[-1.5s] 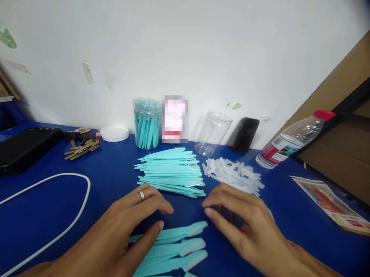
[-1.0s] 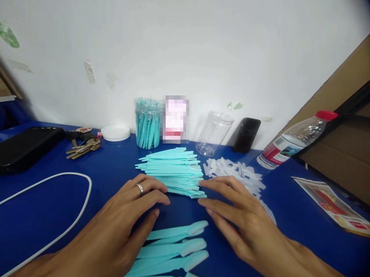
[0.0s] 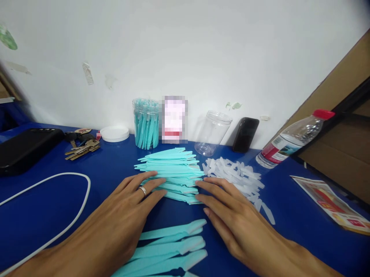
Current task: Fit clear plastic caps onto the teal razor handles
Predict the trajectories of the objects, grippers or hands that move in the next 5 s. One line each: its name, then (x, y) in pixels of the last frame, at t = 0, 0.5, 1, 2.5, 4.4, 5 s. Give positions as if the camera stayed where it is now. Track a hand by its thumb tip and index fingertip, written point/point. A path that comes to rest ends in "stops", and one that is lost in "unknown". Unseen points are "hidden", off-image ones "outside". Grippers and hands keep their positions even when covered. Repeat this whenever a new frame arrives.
teal razor handle: hidden (170, 205) (171, 205) (173, 193) (174, 220) (171, 221)
clear plastic cap: hidden hidden hidden (213, 193) (198, 220) (192, 220)
teal razor handle: (176, 196) (178, 204) stops
left hand: (138, 206)/(170, 193) (154, 201)/(159, 204) (154, 204)/(159, 207) (160, 200)/(161, 205) unknown
right hand: (210, 208)/(193, 200) (219, 189)/(212, 188) (225, 179)/(223, 179) (215, 186)/(222, 193) (197, 225)/(212, 224) (200, 225)/(200, 226)

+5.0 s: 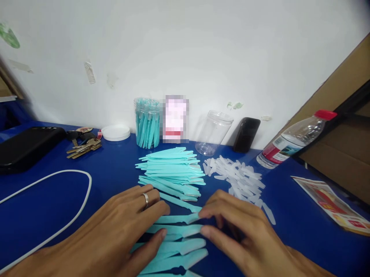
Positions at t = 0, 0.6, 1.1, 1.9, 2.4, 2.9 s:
teal razor handle: (172, 219) (176, 222) (178, 225) stops
clear plastic cap: (193, 219) (197, 220) stops
teal razor handle: (176, 201) (175, 201) (176, 199) (177, 198) (181, 234) (169, 208)
bunch of capped teal razors: (176, 250) (176, 250) (185, 247) (187, 248) (179, 250) (179, 250)
right hand: (201, 224)/(201, 224) (204, 210)/(198, 211) (210, 202)/(206, 208) (214, 199)/(211, 207) (229, 226)/(212, 231) (219, 177)/(207, 169)

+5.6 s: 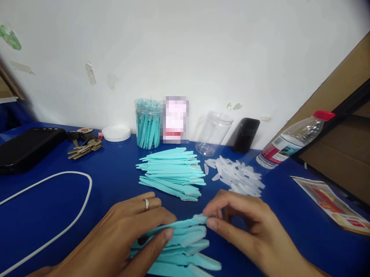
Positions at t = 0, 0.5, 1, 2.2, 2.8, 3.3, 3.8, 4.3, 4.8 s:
clear plastic cap: (200, 219) (197, 220) (193, 215) hidden hidden hidden hidden hidden hidden
bunch of capped teal razors: (181, 250) (181, 250) (181, 250) (187, 240) (187, 243) (187, 246) (193, 244) (192, 244) (188, 247)
teal razor handle: hidden hidden hidden hidden hidden hidden (172, 193) (172, 192) (186, 185)
right hand: (206, 218)/(205, 223) (206, 210)/(201, 217) (208, 209)/(202, 219) (216, 276)/(198, 207) (220, 248)/(205, 230) (210, 218)/(200, 204) (208, 200)/(200, 202) (210, 199)/(202, 203) (213, 192)/(215, 204)

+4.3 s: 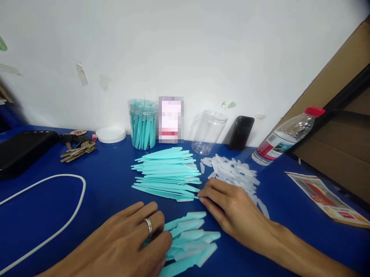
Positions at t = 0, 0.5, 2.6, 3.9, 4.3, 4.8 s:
bunch of capped teal razors: (185, 242) (178, 247) stops
teal razor handle: (168, 192) (181, 184) (175, 206) (166, 210) (167, 211) (172, 229)
clear plastic cap: hidden hidden hidden (208, 202) (206, 205) (197, 225)
left hand: (163, 247)/(164, 252) (165, 245)/(174, 244) (163, 226)/(180, 214) (156, 222)/(169, 207) (159, 220)/(170, 206) (161, 238)/(174, 232)
right hand: (204, 197)/(197, 202) (207, 190)/(209, 202) (211, 201)/(211, 214) (210, 198)/(217, 202) (207, 204)/(216, 208) (198, 249)/(212, 230)

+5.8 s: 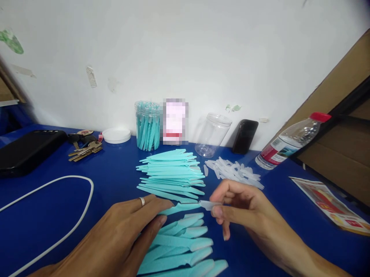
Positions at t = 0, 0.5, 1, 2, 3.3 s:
teal razor handle: (169, 209) (175, 222) (179, 234) hidden hidden
clear plastic cap: (209, 205) (205, 215) (199, 232) hidden hidden
teal razor handle: (168, 195) (168, 195) (168, 195) (172, 197) (168, 207)
left hand: (165, 219)/(174, 207) (166, 231)/(178, 219) (164, 236)/(181, 237) (153, 205)/(172, 205) (159, 211)/(165, 209)
right hand: (210, 215)/(214, 209) (200, 233)/(210, 221) (197, 237)/(203, 237) (216, 185)/(207, 178) (215, 192)/(213, 199)

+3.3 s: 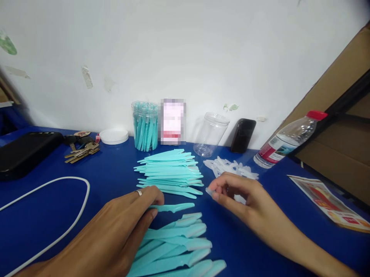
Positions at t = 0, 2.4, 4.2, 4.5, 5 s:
bunch of capped teal razors: (176, 248) (176, 248) (184, 249) (174, 249) (174, 249)
teal razor handle: (166, 208) (170, 217) hidden hidden hidden
clear plastic cap: (212, 192) (207, 204) hidden hidden hidden
left hand: (156, 212)/(162, 209) (154, 230)/(168, 205) unknown
right hand: (212, 191)/(211, 199) (209, 194)/(211, 201) (229, 266)/outside (217, 190)/(217, 198) (203, 197)/(202, 194)

